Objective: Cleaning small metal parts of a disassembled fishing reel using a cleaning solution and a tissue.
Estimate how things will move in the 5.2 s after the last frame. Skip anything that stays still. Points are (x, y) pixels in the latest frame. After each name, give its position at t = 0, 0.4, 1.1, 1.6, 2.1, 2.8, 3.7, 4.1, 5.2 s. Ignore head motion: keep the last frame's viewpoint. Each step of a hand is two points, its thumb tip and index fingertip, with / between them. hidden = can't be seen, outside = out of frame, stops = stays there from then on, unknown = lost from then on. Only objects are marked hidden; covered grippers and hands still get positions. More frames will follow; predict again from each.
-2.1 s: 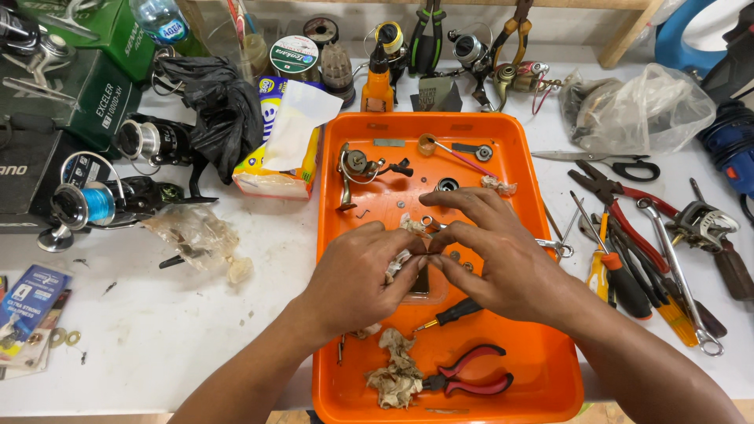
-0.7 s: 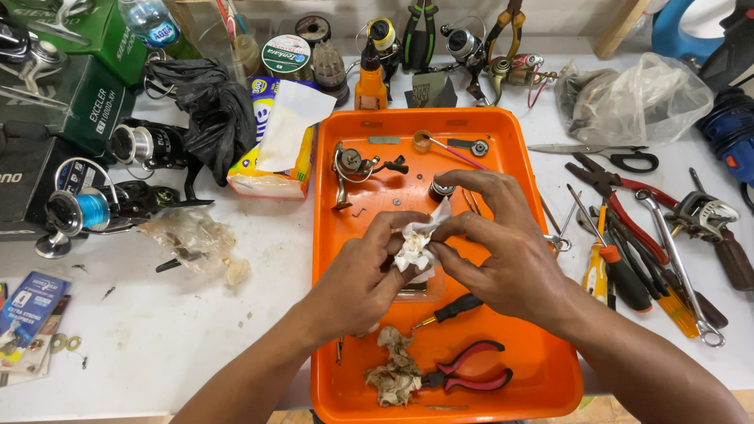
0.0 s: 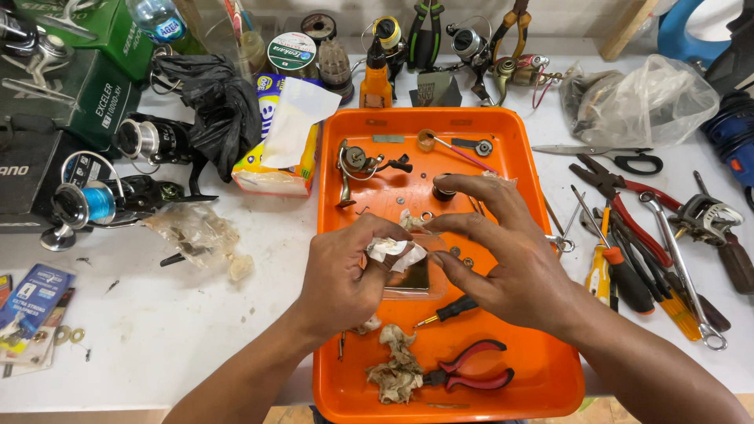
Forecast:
crumpled white tissue: (391, 251) (412, 241) (409, 236) (415, 232) (416, 247) (426, 233) (426, 230) (434, 232) (392, 200)
small metal reel part: hidden hidden hidden hidden hidden (432, 229) (453, 230) (446, 231) (429, 233)
left hand: (388, 257)/(404, 242) (418, 247)/(420, 211) (415, 242)/(410, 204) (413, 240)/(417, 226) (426, 249)/(423, 234) (415, 246)/(409, 217) (419, 246)/(408, 232) (414, 262)/(434, 215) (389, 218)/(387, 190)
right hand: (437, 254)/(429, 226) (431, 250)/(437, 232) (438, 245)/(442, 239) (440, 251)/(440, 226) (446, 259)/(439, 246) (464, 216)/(457, 192) (463, 231)/(463, 229) (454, 233)/(451, 229) (441, 236)/(437, 230)

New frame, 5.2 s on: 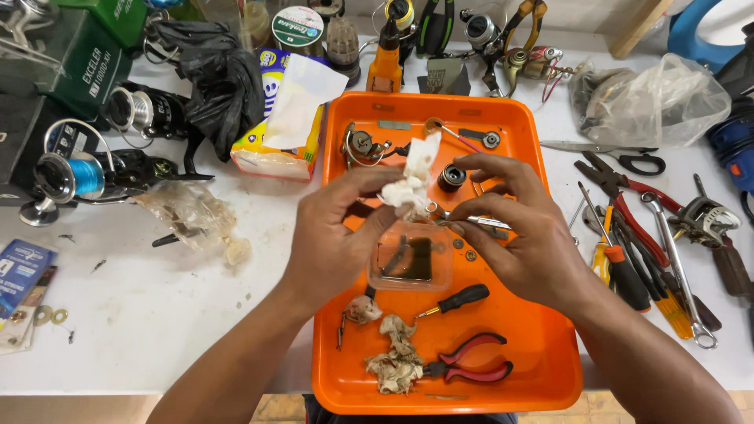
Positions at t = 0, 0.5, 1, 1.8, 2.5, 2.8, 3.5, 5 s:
crumpled white tissue: (410, 186) (397, 178) (398, 183) (407, 179) (387, 235) (394, 242) (400, 250) (404, 252)
small metal reel part: (444, 223) hidden hidden (447, 229) (440, 224) (441, 227) (443, 235) (440, 244)
left hand: (406, 206)/(405, 176) (394, 198)/(392, 176) (395, 200)/(388, 182) (397, 198)/(401, 170) (427, 232)/(428, 232) (434, 236)/(433, 228) (429, 241)/(433, 235) (437, 247)/(436, 243)
right hand: (456, 226)/(453, 221) (422, 256)/(426, 262) (416, 254)/(408, 246) (461, 231)/(459, 224) (459, 224)/(456, 224) (451, 234)/(446, 225) (451, 243)/(450, 234) (444, 252)/(451, 245)

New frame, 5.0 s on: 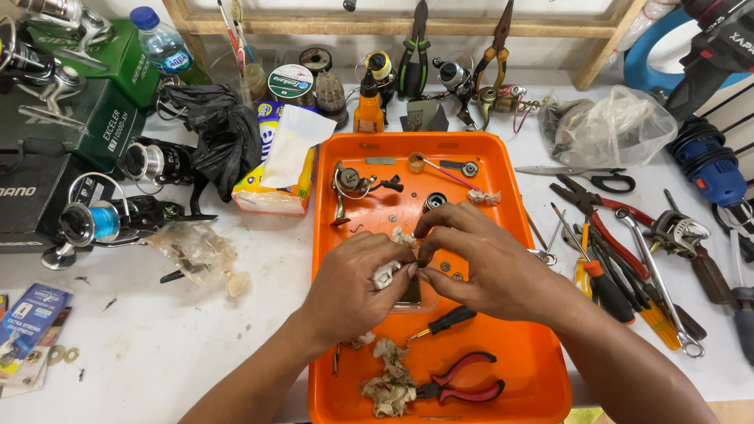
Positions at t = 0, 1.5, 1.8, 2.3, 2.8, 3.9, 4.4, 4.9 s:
crumpled white tissue: (385, 274) (388, 280) (389, 279) (385, 272) (399, 252) (412, 257) (403, 259) (408, 251)
left hand: (414, 268)/(413, 265) (415, 273)/(410, 269) (418, 275)/(415, 267) (409, 269)/(412, 262) (405, 284)/(421, 225) (409, 267)/(419, 224) (396, 260)/(407, 226) (407, 258)/(400, 229)
right hand: (421, 272)/(427, 266) (424, 270)/(425, 265) (425, 265)/(430, 264) (424, 261)/(426, 261) (430, 252)/(431, 250) (424, 254)/(419, 250) (425, 258)/(416, 231) (426, 265)/(417, 251)

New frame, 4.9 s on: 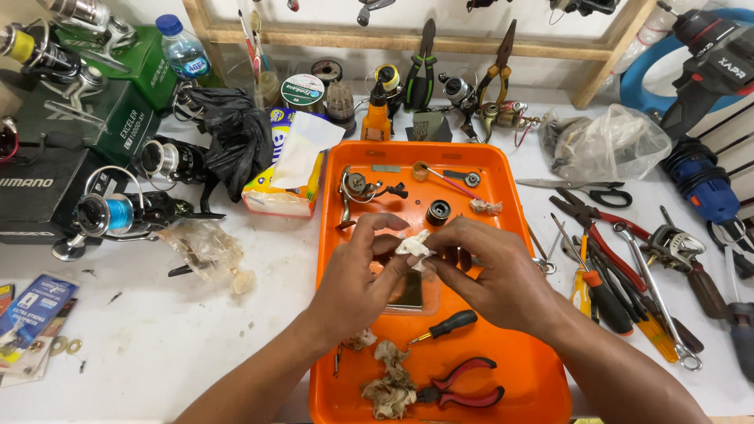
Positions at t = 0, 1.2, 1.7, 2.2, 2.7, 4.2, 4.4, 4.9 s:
crumpled white tissue: (413, 249) (421, 259) (424, 253) (424, 251) (423, 248) (421, 264) (430, 245) (389, 232)
left hand: (413, 254)/(407, 227) (419, 265)/(416, 263) (418, 259)/(415, 248) (412, 254)/(411, 233) (409, 259)/(415, 230) (420, 260)/(422, 254) (409, 252)/(409, 243) (368, 228)/(364, 231)
right hand: (431, 263)/(423, 249) (441, 269)/(427, 257) (439, 266)/(437, 272) (448, 261)/(439, 248) (447, 257)/(435, 237) (430, 259)/(429, 255) (469, 237)/(470, 234) (485, 280)/(486, 278)

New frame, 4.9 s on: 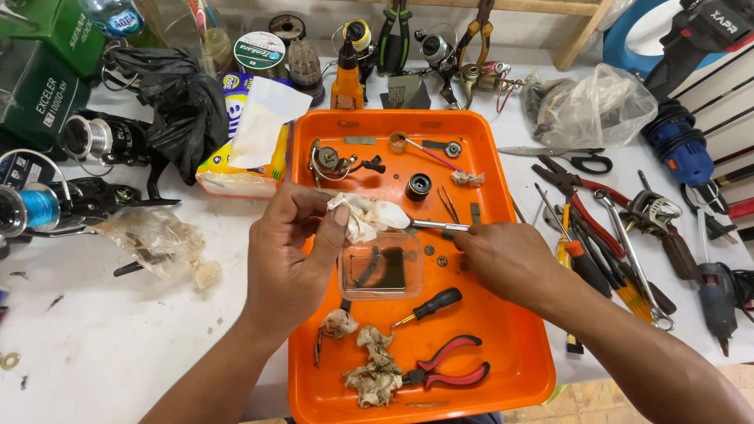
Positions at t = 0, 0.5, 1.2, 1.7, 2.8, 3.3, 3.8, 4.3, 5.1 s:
crumpled white tissue: (366, 217) (358, 216) (342, 215) (316, 216) hidden hidden hidden hidden hidden
left hand: (342, 213)/(337, 216) (337, 209)/(330, 206) (322, 205)/(315, 203) (300, 194)/(328, 187) (388, 258)/(390, 255) (390, 260)/(388, 259) (396, 271)/(391, 263) (389, 257)/(390, 253) (384, 256)/(375, 250)
right hand: (469, 256)/(470, 255) (454, 264)/(449, 256) (394, 260)/(388, 260) (389, 263)/(392, 264) (409, 254)/(402, 250) (403, 263)/(407, 259) (409, 255)/(404, 247) (405, 259)/(409, 257) (396, 261)/(381, 247)

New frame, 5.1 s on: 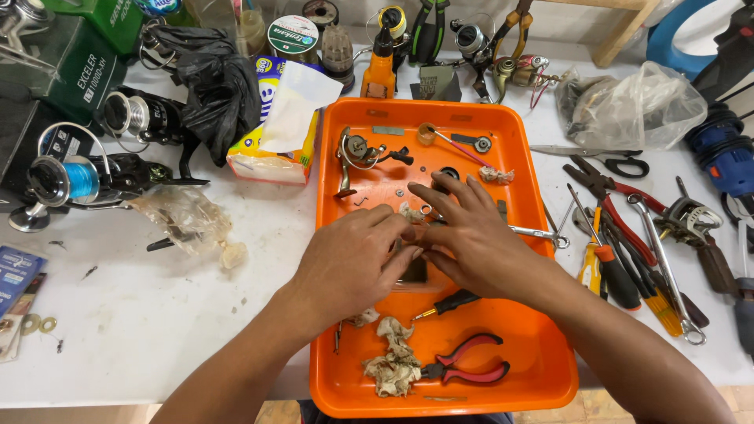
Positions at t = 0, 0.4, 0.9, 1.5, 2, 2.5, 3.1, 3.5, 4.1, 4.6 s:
left hand: (412, 247)/(402, 241) (406, 248)/(398, 238) (417, 255)/(412, 253) (422, 255)/(416, 255) (420, 255)/(413, 255) (414, 244)/(401, 243) (412, 256)/(405, 248) (423, 257)/(413, 255) stops
right hand: (422, 254)/(407, 239) (418, 263)/(421, 252) (428, 261)/(425, 251) (431, 257)/(432, 254) (429, 254)/(431, 251) (424, 261)/(423, 251) (425, 251)/(426, 249) stops

